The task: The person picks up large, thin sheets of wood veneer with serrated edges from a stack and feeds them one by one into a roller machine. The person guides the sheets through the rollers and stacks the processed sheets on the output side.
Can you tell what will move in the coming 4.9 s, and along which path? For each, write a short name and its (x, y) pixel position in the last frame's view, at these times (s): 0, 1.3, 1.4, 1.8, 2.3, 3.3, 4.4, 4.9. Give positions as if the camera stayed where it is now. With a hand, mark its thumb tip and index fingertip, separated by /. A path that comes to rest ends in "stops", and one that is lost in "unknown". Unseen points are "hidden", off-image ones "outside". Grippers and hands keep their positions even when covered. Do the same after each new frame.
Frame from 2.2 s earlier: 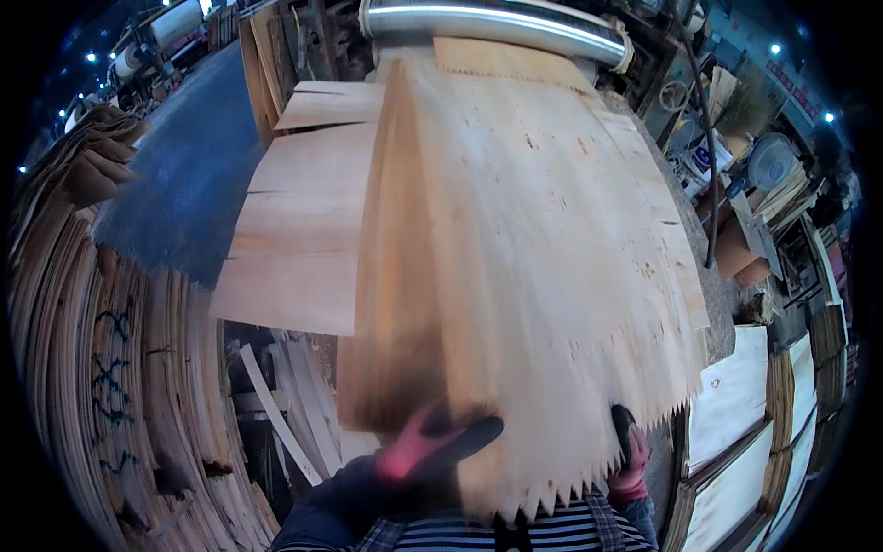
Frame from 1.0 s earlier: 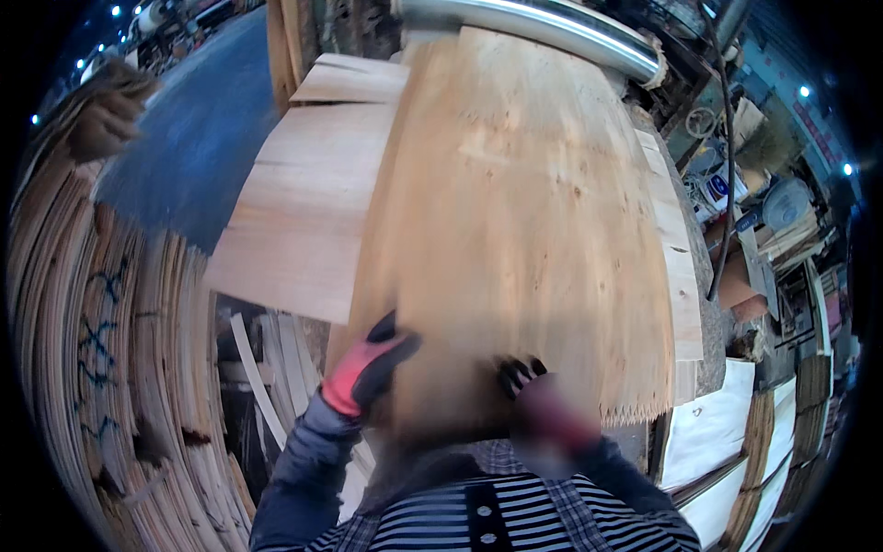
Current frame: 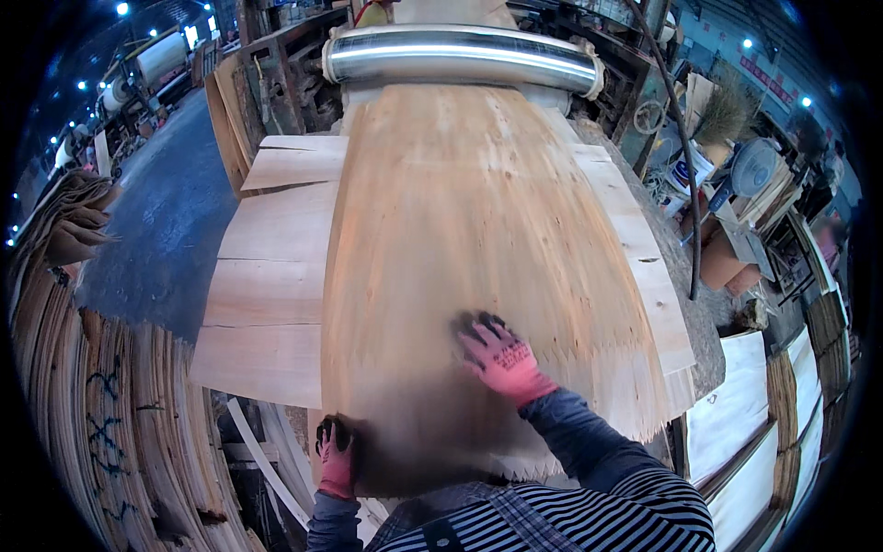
pale serrated veneer sheet: hidden (333, 525) (398, 425) (470, 191) (407, 162) hidden hidden hidden
tan serrated veneer sheet: hidden hidden hidden (476, 377) (509, 320) (479, 189) (429, 103) hidden
pale serrated veneer sheet: hidden hidden hidden hidden hidden (474, 376) (420, 311) (481, 181)
left hand: (354, 436)/(333, 417) (346, 410)/(355, 378) (368, 474)/(362, 459) (361, 440)/(344, 417) (430, 424)/(441, 413) (364, 438)/(361, 423) (377, 452)/(348, 427) (350, 434)/(354, 416)
right hand: (467, 364)/(464, 335) (533, 479)/(544, 445) (519, 470)/(527, 432) (461, 309)/(461, 276) (509, 507)/(525, 453) (452, 293)/(459, 259) (465, 461)/(473, 420) (458, 305)/(470, 270)

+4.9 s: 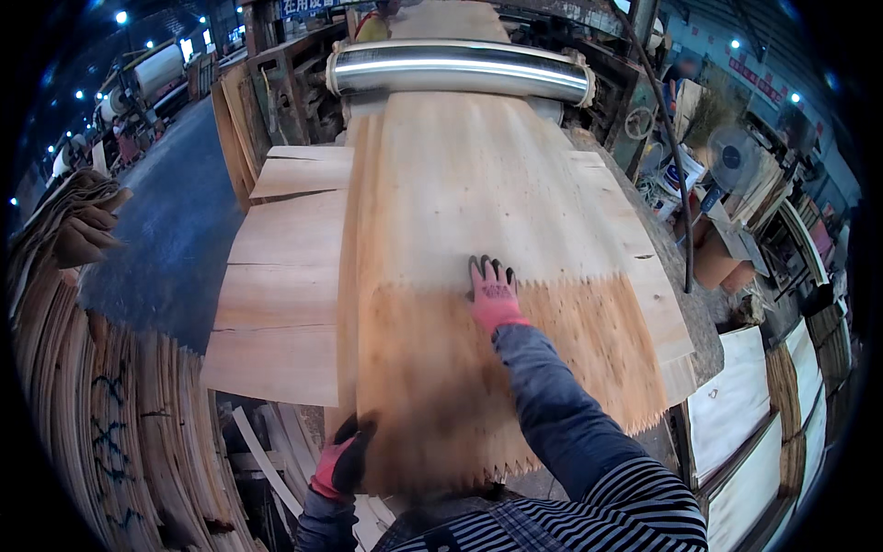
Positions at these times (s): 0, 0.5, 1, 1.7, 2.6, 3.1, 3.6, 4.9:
pale serrated veneer sheet: (483, 186) (424, 162) (424, 162) hidden hidden hidden hidden hidden
orange-brown serrated veneer sheet: (483, 359) (507, 309) (500, 284) (477, 172) (477, 172) hidden hidden hidden
pale serrated veneer sheet: hidden hidden hidden (493, 323) (348, 351) (446, 191) (376, 197) hidden
streaked serrated veneer sheet: hidden hidden hidden hidden hidden (470, 365) (516, 313) (437, 181)
left hand: (370, 427)/(372, 412) (414, 418)/(432, 401) (439, 431)/(398, 391) (414, 443)/(410, 423) (402, 462)/(383, 439) (375, 431)/(363, 415) (477, 452)/(490, 438) (398, 437)/(404, 411)
right hand: (464, 304)/(474, 270) (520, 476)/(525, 429) (480, 489)/(487, 445) (442, 362)/(447, 312) (476, 459)/(469, 425) (455, 294)/(458, 259) (546, 501)/(565, 455) (492, 477)/(485, 429)

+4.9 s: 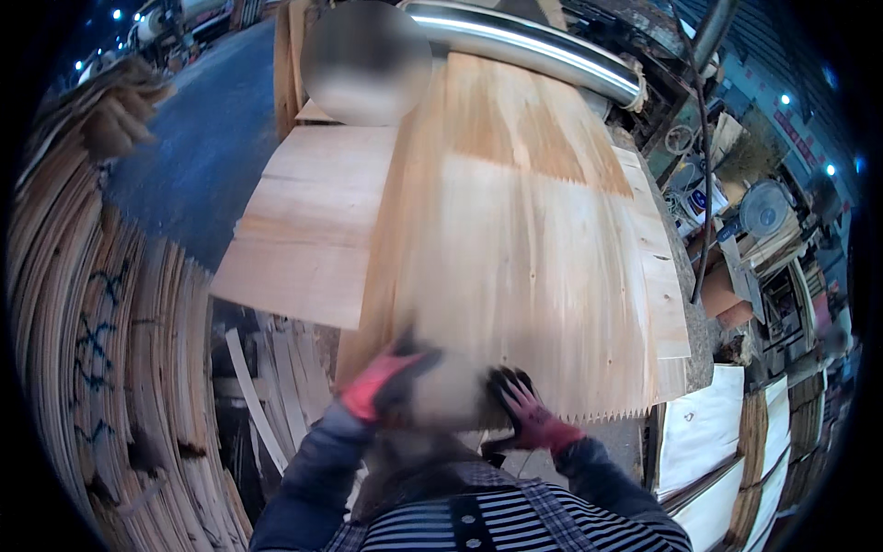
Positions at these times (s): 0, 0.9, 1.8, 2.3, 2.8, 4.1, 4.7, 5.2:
pale serrated veneer sheet: (531, 269) (553, 185) (517, 127) hidden hidden hidden hidden hidden
pale serrated veneer sheet: hidden (483, 377) (509, 273) (484, 291) (481, 287) (524, 111) hidden hidden
orange-brown serrated veneer sheet: hidden hidden hidden hidden hidden (524, 260) (496, 260) (532, 190)
left hand: (432, 361)/(438, 338) (404, 364)/(397, 345) (470, 378)/(487, 355) (368, 368)/(368, 349) (310, 290)/(338, 272) (415, 343)/(425, 329) (351, 359)/(352, 343) (394, 393)/(369, 364)
right hand: (498, 430)/(502, 377) (526, 350)/(534, 314) (500, 417)/(518, 377) (468, 462)/(489, 415) (529, 446)/(534, 411) (484, 405)/(498, 356) (476, 353)/(500, 322) (459, 319)/(485, 290)

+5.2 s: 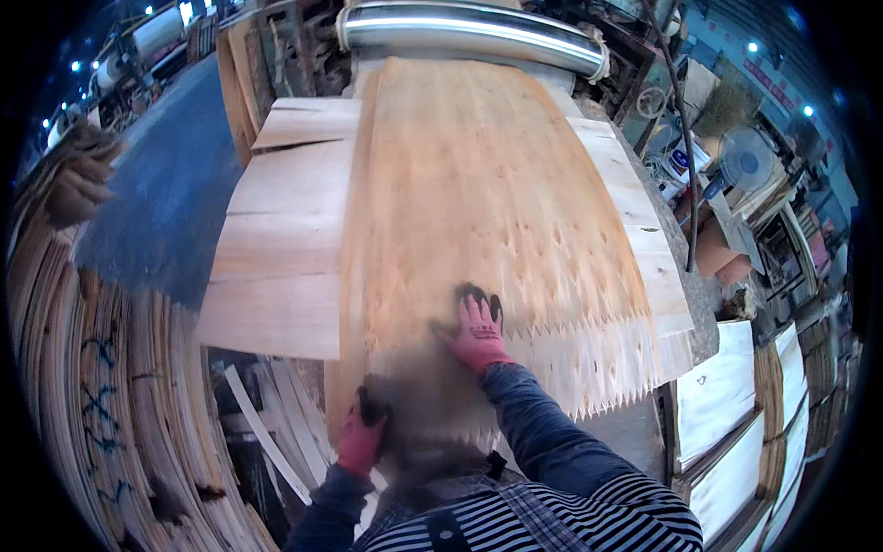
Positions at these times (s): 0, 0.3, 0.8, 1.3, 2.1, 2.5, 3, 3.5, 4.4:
orange-brown serrated veneer sheet: (490, 193) (482, 148) (458, 127) hidden hidden hidden hidden hidden hidden
pale serrated veneer sheet: (566, 370) (566, 370) (481, 282) (469, 270) (500, 139) (467, 116) hidden hidden hidden
pale serrated veneer sheet: hidden hidden hidden (469, 415) (469, 415) (522, 277) (461, 330) (494, 174) (423, 113)
tan serrated veneer sheet: hidden hidden hidden hidden hidden hidden hidden (478, 354) (507, 305)
left hand: (387, 415)/(358, 389) (391, 421)/(361, 393) (376, 392)/(380, 378) (368, 427)/(354, 406) (393, 443)/(391, 448) (456, 441)/(460, 425) (412, 485)/(431, 465) (403, 400)/(365, 375) (451, 508)/(468, 478)
right hand: (441, 332)/(464, 298) (436, 244)/(462, 219) (481, 425)/(493, 378) (473, 366)/(499, 326) (463, 235)/(491, 215) (507, 444)/(510, 386) (517, 502)/(541, 456) (467, 297)/(475, 266) (566, 473)/(565, 449)

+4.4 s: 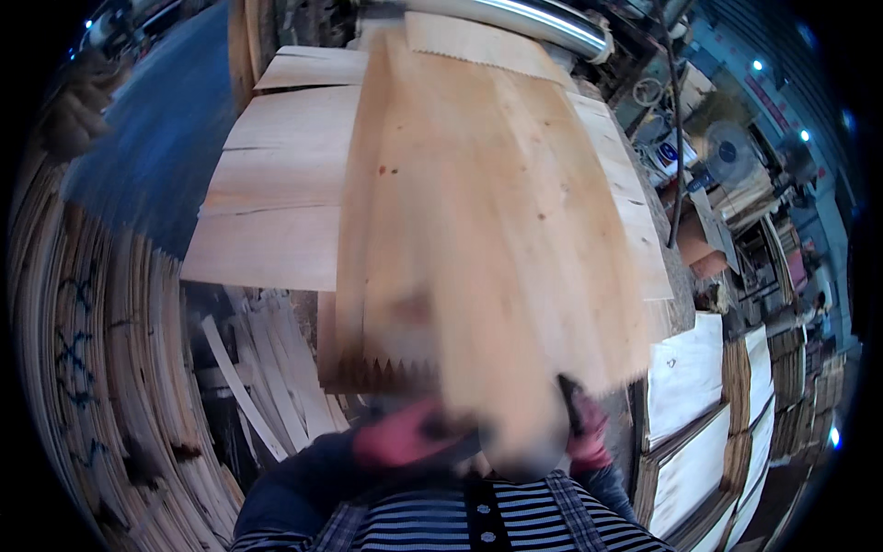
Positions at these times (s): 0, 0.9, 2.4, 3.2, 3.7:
tan serrated veneer sheet: (524, 235) (515, 102) hidden hidden hidden
long dark metal pole: (679, 124) (679, 124) (678, 161) (696, 143) (691, 154)
left hand: (475, 431)/(490, 399) (361, 329)/(347, 310) (676, 255)/(660, 245) (693, 297)/(685, 297) (717, 297)/(710, 298)
right hand: (563, 417)/(565, 390) (486, 189)/(495, 159) (711, 318)/(723, 296) (717, 165)/(713, 160) (714, 141)/(708, 141)

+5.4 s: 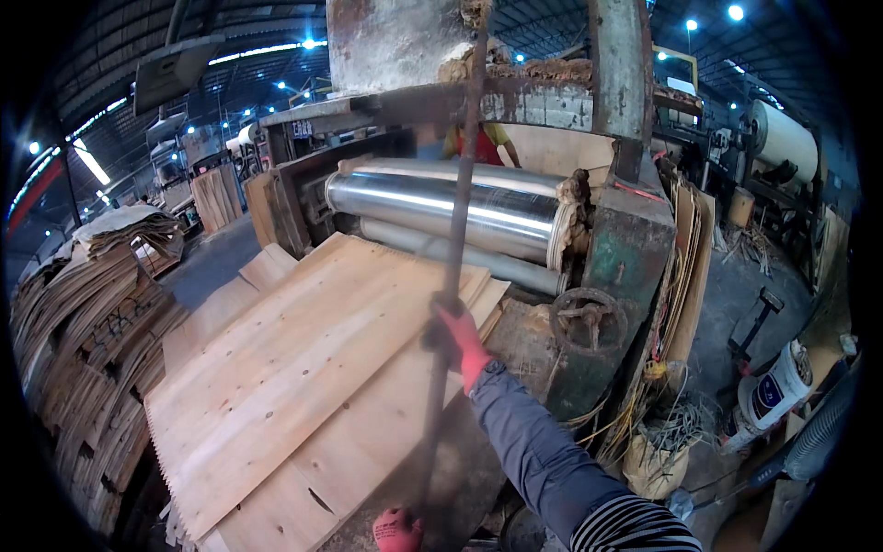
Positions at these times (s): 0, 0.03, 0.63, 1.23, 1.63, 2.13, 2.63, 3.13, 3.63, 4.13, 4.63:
long dark metal pole: (451, 283) (451, 285) (471, 272) (493, 280) (466, 317) (473, 351) (470, 345) (474, 342) (479, 342) (463, 336) (466, 328)
left hand: (416, 516)/(413, 514) (414, 519)/(411, 517) (429, 522)/(422, 520) (453, 534)/(468, 530) outside outside outside outside outside outside outside
right hand: (434, 302)/(437, 300) (432, 305)/(434, 302) (456, 276)/(454, 276) (489, 260)/(476, 259) (466, 226)/(472, 223) (464, 205)/(499, 168) (468, 211)/(508, 160) (471, 214)/(505, 159) (478, 215)/(510, 163) (469, 224)/(503, 172) (467, 230)/(503, 179)

